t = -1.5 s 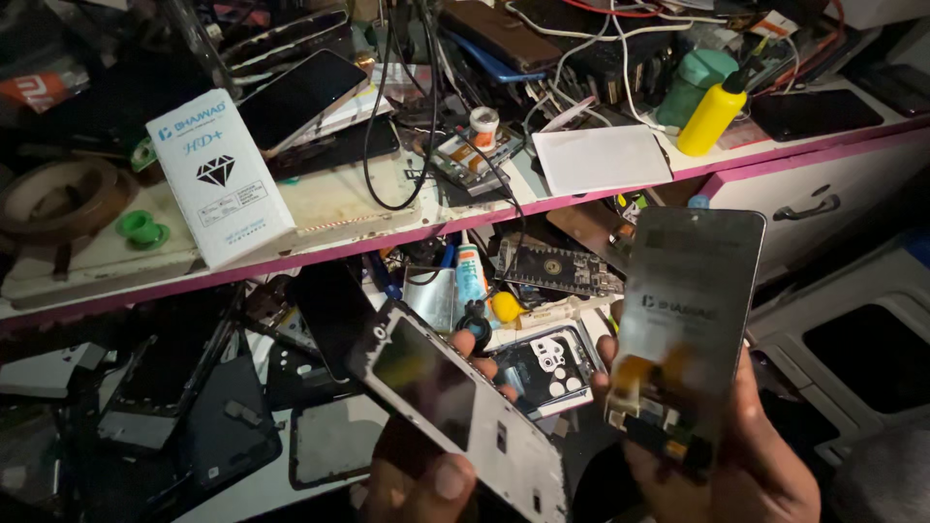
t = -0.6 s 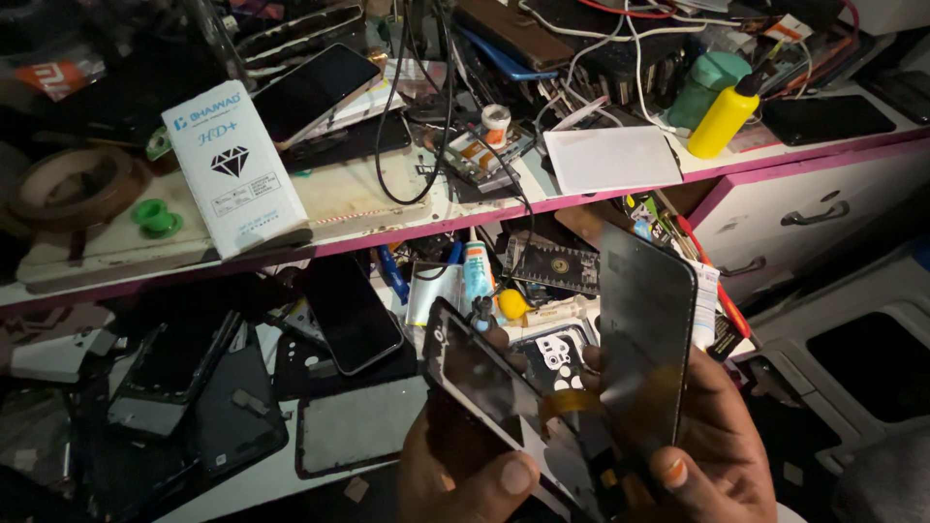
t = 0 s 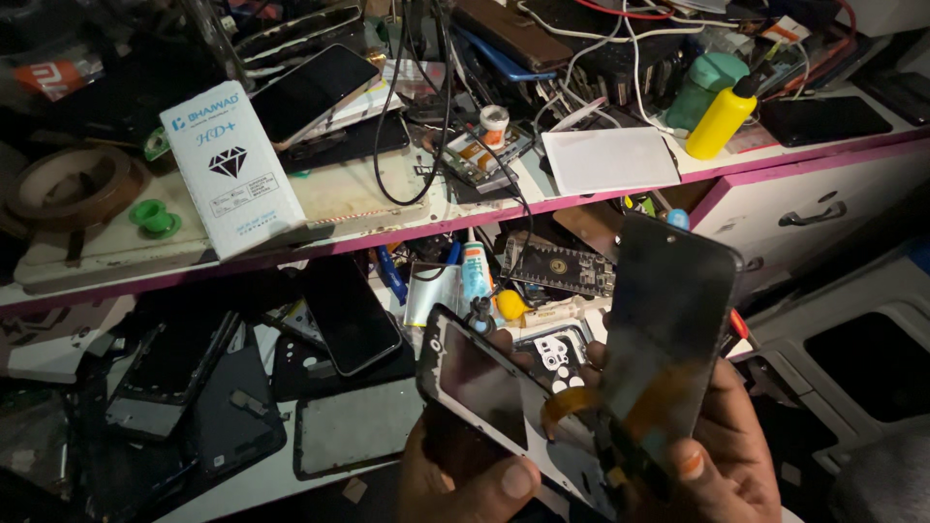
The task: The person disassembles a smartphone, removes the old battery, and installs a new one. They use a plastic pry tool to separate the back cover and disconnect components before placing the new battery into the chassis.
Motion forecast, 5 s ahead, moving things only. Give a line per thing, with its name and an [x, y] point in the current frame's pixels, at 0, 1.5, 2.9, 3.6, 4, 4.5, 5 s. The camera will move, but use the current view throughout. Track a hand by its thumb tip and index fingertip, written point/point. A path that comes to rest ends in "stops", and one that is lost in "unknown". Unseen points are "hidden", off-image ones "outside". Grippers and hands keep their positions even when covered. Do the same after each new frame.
opened smartphone chassis: [511, 417] [527, 407] [525, 405] [519, 404] [515, 407] [509, 407] [502, 401]
replacement phone screen with printed film: [663, 356] [619, 356] [610, 360] [590, 371] [584, 376] [558, 386] [547, 384]
left hand: [522, 465]/[504, 331] [556, 472]/[544, 384] [555, 470]/[545, 364] [546, 468]/[546, 367] [544, 467]/[538, 361] [549, 460]/[548, 368] [539, 462]/[535, 365]
right hand: [682, 439]/[664, 343] [643, 441]/[644, 332] [633, 440]/[639, 328] [601, 449]/[628, 317] [592, 456]/[628, 319] [588, 481]/[609, 322] [588, 491]/[584, 341]

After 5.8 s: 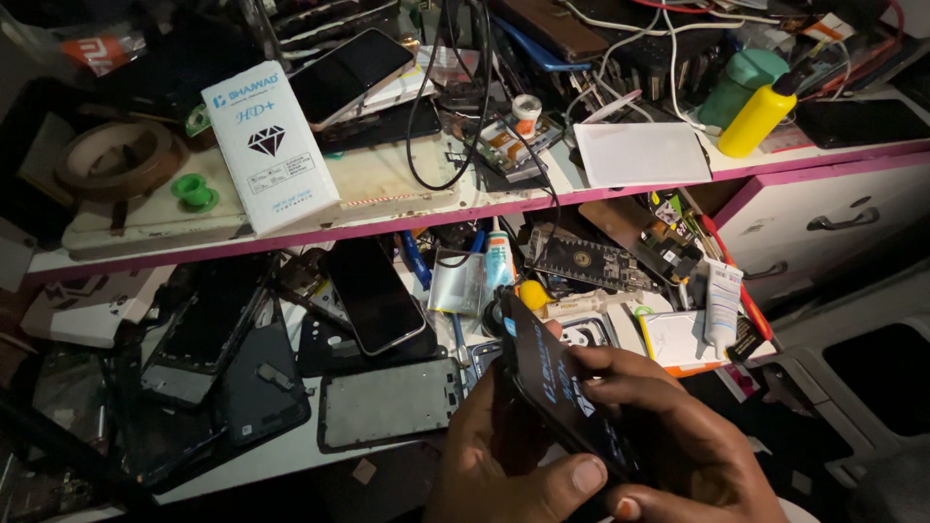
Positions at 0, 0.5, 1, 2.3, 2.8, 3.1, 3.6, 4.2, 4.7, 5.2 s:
replacement phone screen with printed film: [562, 389] [556, 389] [536, 390] [455, 400] [464, 407] [468, 410] [495, 423] [598, 478] [608, 484] [598, 488]
left hand: [578, 455]/[553, 341] [579, 454]/[547, 345] [517, 404]/[506, 330] [478, 376]/[452, 318] [500, 400]/[471, 327] [502, 399]/[476, 328] [524, 406]/[509, 363] [621, 486]/[616, 389] [596, 431]/[603, 409] [584, 426]/[588, 405]
right hand: [615, 498]/[592, 392] [611, 505]/[579, 397] [617, 510]/[592, 381] [584, 430]/[577, 394] [609, 400]/[592, 402] [606, 422]/[589, 419] [602, 449]/[624, 465] [664, 396]/[649, 386] [678, 390]/[669, 391] [664, 388]/[662, 394]

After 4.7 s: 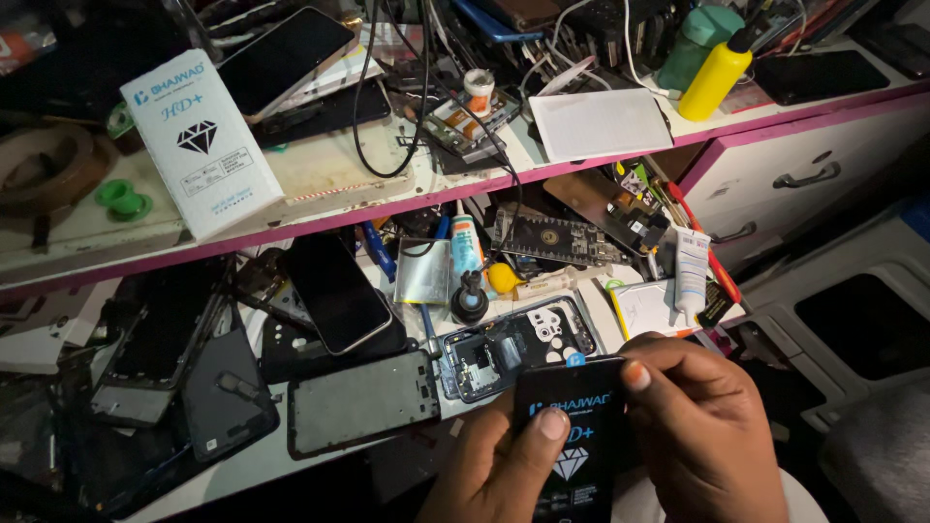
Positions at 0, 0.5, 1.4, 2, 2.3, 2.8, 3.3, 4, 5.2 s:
replacement phone screen with printed film: [571, 468] [562, 472] [554, 451] [411, 392] [416, 387] [405, 374] [405, 376] [425, 382] [431, 380]
left hand: [555, 417]/[564, 392] [544, 412]/[551, 389] [524, 381]/[531, 377] [320, 365]/[362, 351] [370, 365]/[380, 338] [377, 370]/[369, 337] [374, 366]/[366, 334] [391, 363]/[391, 334] [408, 362]/[401, 326]
right hand: [634, 367]/[626, 368] [622, 366]/[620, 372] [618, 361]/[598, 357] [511, 428]/[504, 418] [518, 418]/[501, 400] [494, 464]/[498, 361] [517, 445]/[508, 359] [553, 381]/[527, 376] [556, 392]/[546, 384]

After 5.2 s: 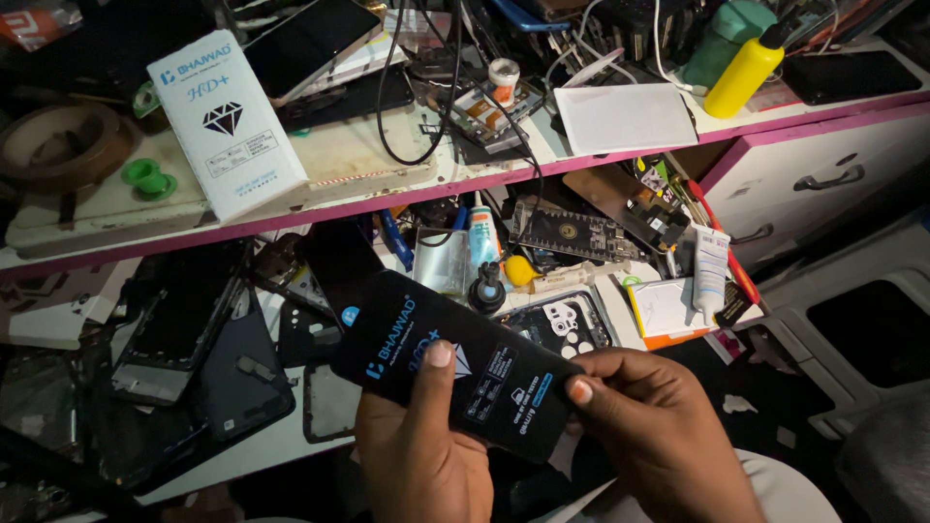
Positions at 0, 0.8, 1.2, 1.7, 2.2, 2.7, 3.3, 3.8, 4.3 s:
opened smartphone chassis: hidden hidden hidden [401, 416] [404, 426] [405, 426] [404, 424] [396, 427] [407, 438]
left hand: [438, 347]/[428, 310] [435, 345]/[417, 310] [431, 345]/[416, 312] [267, 404]/[323, 313] [261, 413]/[338, 311] [266, 412]/[341, 315] [271, 402]/[346, 324] [268, 402]/[344, 338] [267, 398]/[344, 350]
right hand: [580, 383]/[568, 375] [558, 405]/[567, 421] [559, 404]/[567, 415] [563, 424]/[548, 396] [533, 446]/[517, 393] [533, 442]/[529, 402] [531, 447]/[516, 411] [520, 447]/[500, 419] [540, 438]/[537, 407]

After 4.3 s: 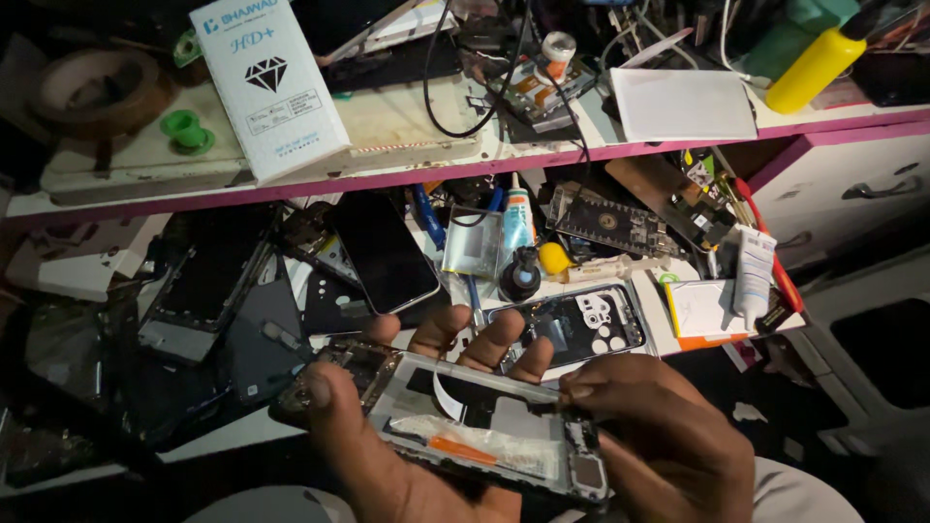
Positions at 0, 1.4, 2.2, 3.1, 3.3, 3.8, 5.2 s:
opened smartphone chassis: [450, 424] [452, 421] [422, 420] [477, 352] [479, 356] [593, 379] [635, 385]
left hand: [313, 372]/[388, 328] [326, 368]/[400, 325] [296, 377]/[375, 261] [511, 377]/[443, 288] [515, 396]/[449, 287] [593, 424]/[576, 307] [630, 422]/[619, 323]
right hand: [584, 436]/[585, 404] [590, 447]/[581, 425] [573, 459]/[573, 400] [581, 415]/[602, 356] [614, 411]/[627, 354] [627, 408]/[642, 381] [671, 387]/[703, 361]

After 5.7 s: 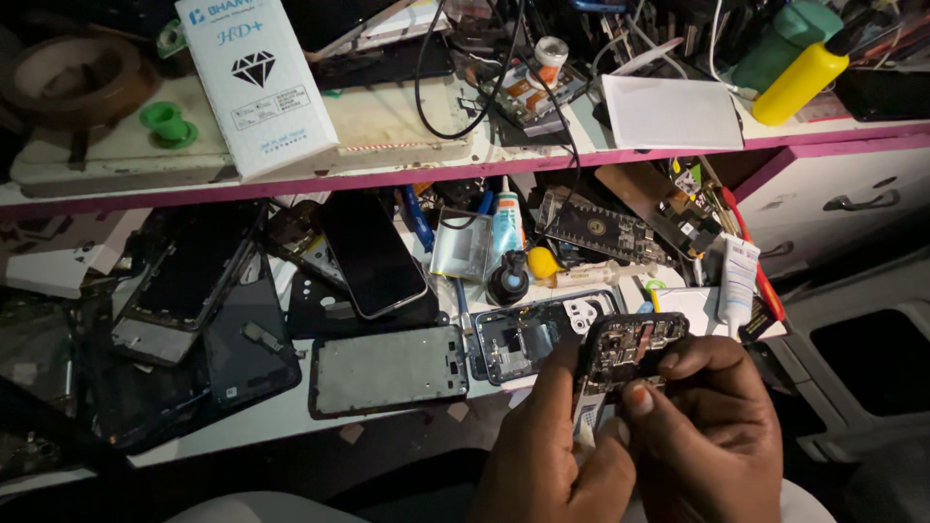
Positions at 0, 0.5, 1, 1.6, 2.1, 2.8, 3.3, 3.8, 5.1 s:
opened smartphone chassis: [618, 389] [604, 398] [598, 403] [570, 393] [589, 396] [582, 394] [575, 394] [563, 390] [563, 388]
left hand: [608, 435]/[598, 326] [605, 426]/[596, 330] [558, 399]/[582, 347] [516, 376]/[542, 361] [561, 401]/[585, 344] [564, 387]/[578, 320] [570, 393]/[564, 313] [565, 383]/[554, 306] [560, 384]/[569, 334]
right hand: [640, 397]/[679, 367] [641, 402]/[677, 351] [608, 395]/[625, 367] [623, 397]/[652, 386] [599, 403]/[622, 373] [593, 398]/[605, 368] [591, 399]/[599, 363] [600, 397]/[592, 356] [605, 420]/[580, 358]

